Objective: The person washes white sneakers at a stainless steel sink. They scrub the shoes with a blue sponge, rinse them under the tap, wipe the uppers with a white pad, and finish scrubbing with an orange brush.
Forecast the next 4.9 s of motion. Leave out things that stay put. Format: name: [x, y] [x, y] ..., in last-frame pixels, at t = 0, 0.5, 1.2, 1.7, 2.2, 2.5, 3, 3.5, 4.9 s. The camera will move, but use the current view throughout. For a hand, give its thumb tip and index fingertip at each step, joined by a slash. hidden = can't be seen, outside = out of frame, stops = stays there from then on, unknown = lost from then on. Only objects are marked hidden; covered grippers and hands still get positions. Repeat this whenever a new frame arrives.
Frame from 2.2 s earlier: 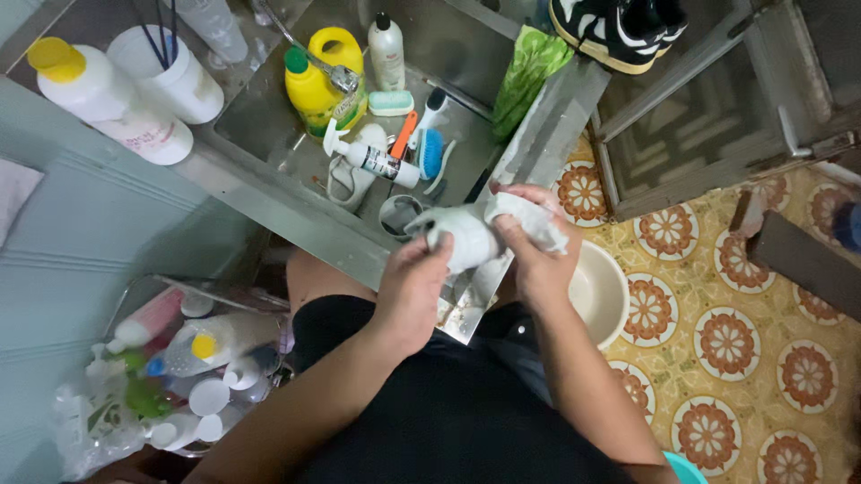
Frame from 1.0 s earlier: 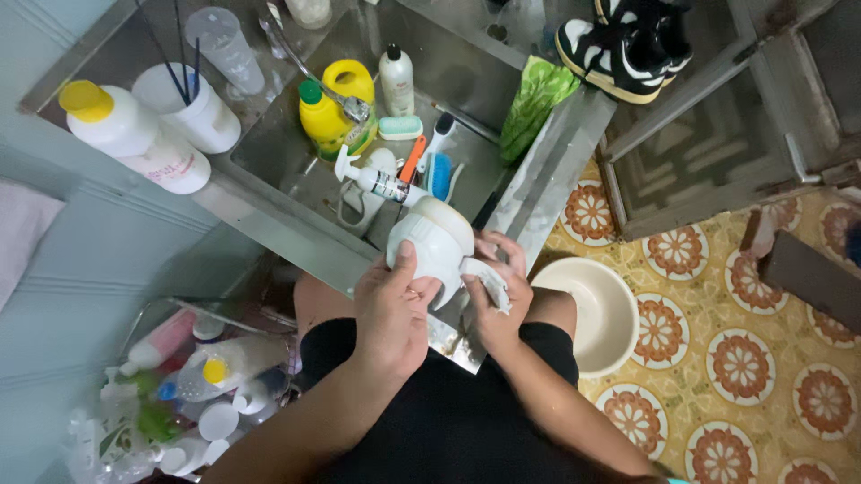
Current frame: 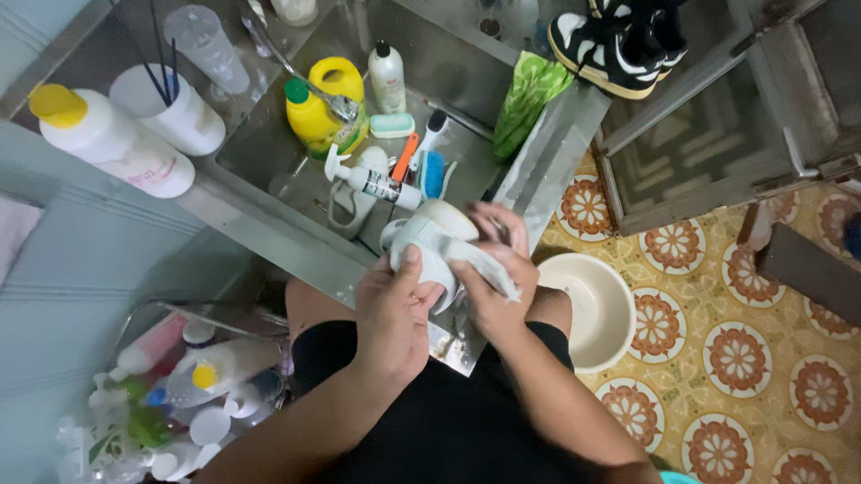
white sneaker: [430, 247] [436, 215] [428, 315] [432, 302] [434, 309] [446, 293] [414, 260] [421, 259] [341, 273]
white cleaning pad: [487, 269] [491, 263] [458, 285] [487, 287] [464, 306] [523, 257] [477, 280] [477, 282] [423, 276]
left hand: [410, 249]/[426, 245] [464, 273]/[454, 261] [426, 269]/[444, 270] [394, 246]/[453, 264] [411, 249]/[458, 266] [447, 324]/[459, 300] [399, 298]/[404, 291] [402, 252]/[399, 225] [286, 220]/[296, 205]
right hand: [452, 263]/[458, 252] [472, 260]/[473, 245] [450, 289]/[450, 267] [463, 283]/[457, 277] [464, 300]/[454, 288] [514, 251]/[510, 242] [459, 315]/[451, 255] [465, 301]/[462, 256] [403, 282]/[395, 270]

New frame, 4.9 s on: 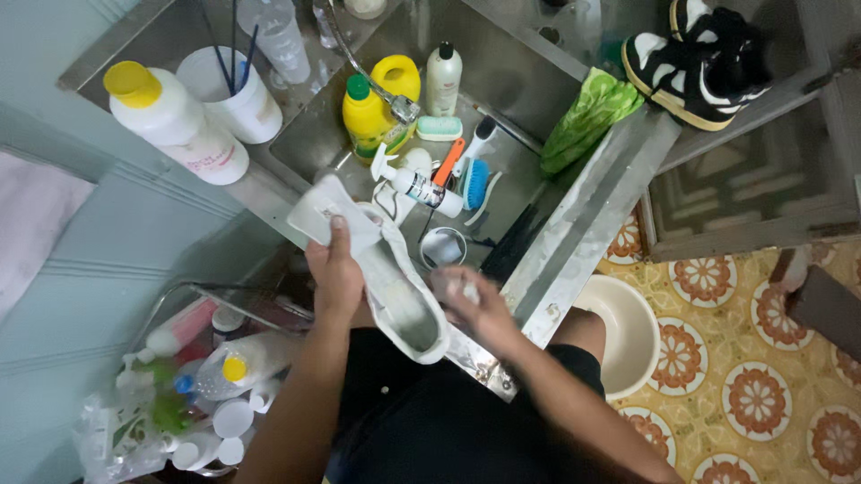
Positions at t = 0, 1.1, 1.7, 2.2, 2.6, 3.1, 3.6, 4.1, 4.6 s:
white sneaker: [387, 280] [397, 279] [397, 268] [398, 284] [393, 292] [395, 291] [422, 295] [443, 319] [471, 332]
white spray bottle: [421, 188] [395, 170] [424, 230] [447, 209] [459, 221] stops
orange brush: [448, 163] [448, 163] [448, 163] [448, 163] [446, 171] [452, 185] [464, 199] [479, 217] [507, 229]
left hand: [339, 220]/[348, 206] [359, 224]/[367, 240] [356, 205]/[365, 211] [358, 225]/[365, 236] [353, 236]/[355, 235] [355, 234]/[358, 235] [390, 224]/[397, 215] [436, 236]/[435, 226] [481, 259]/[483, 247]
right hand: [446, 295]/[437, 280] [389, 194]/[384, 144] [408, 240]/[404, 209] [435, 224]/[428, 190] [439, 169]/[428, 153] [449, 182]/[449, 163] [427, 260]/[434, 256] [482, 229]/[481, 200] [516, 218]/[523, 228]

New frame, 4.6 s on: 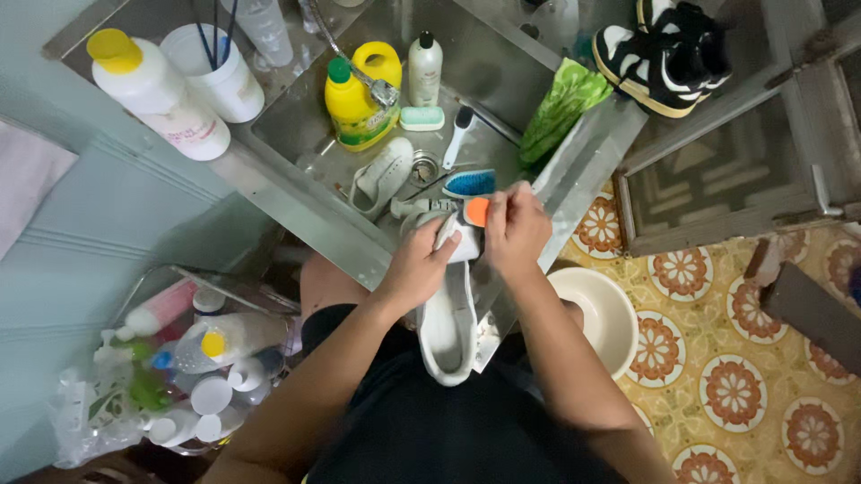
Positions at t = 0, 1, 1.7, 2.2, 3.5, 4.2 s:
white sneaker: [447, 307] [453, 322] [452, 320] [450, 324] [446, 311] [449, 319]
orange brush: [484, 211] [473, 240] [469, 254] [462, 273] [522, 216] [438, 278]
left hand: [456, 236]/[459, 226] [459, 268]/[459, 265] [463, 276]/[470, 274] [457, 279]/[460, 276] [429, 271]/[439, 249] [416, 260]/[442, 252]
right hand: [489, 197]/[497, 207] [486, 221]/[499, 232] [479, 223]/[492, 234] [484, 231]/[496, 241] [534, 199]/[535, 216] [460, 250]/[468, 258]

